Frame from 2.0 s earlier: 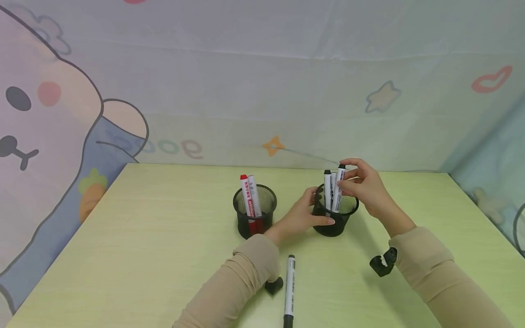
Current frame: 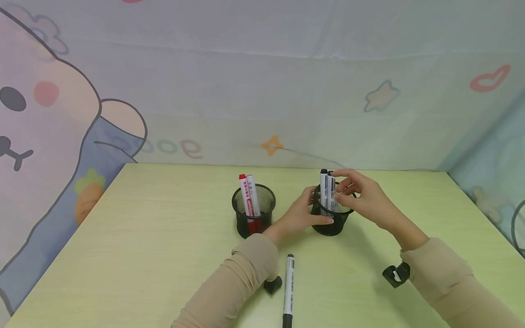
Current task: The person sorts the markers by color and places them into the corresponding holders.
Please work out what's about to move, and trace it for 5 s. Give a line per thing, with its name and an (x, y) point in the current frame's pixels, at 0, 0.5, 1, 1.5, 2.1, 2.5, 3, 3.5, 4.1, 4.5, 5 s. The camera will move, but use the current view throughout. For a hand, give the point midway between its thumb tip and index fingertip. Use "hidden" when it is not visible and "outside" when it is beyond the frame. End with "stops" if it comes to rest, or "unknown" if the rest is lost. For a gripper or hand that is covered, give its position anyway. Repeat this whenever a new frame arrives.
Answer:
right hand: (327, 185) (325, 195) (320, 208) (315, 222) (308, 231) (303, 236) (297, 243) (293, 249) (288, 252) (284, 253) (282, 255)

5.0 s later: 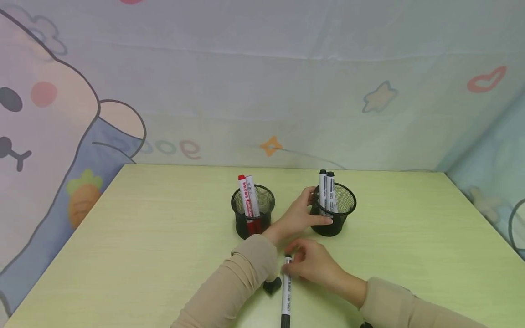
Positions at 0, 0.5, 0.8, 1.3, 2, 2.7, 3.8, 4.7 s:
white marker with black cap: (287, 291) (294, 292) (302, 294) (312, 293) (315, 293) (319, 283) (326, 269) (333, 246)
right hand: (282, 255) (283, 257) (285, 258) (289, 257) (292, 255) (298, 243) (307, 229) (318, 209)

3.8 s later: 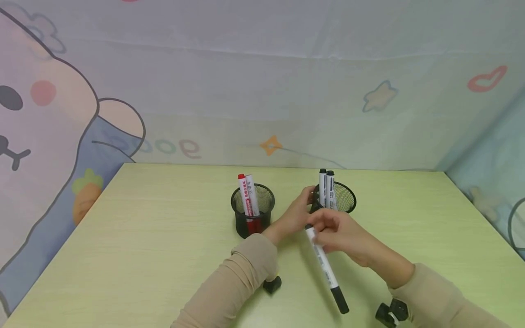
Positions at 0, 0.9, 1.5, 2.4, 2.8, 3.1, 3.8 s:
white marker with black cap: (326, 268) (333, 245) (339, 234) (345, 220) (348, 213) (349, 209) (351, 203)
right hand: (307, 228) (318, 208) (326, 197) (335, 185) (338, 180) (340, 176) (343, 170)

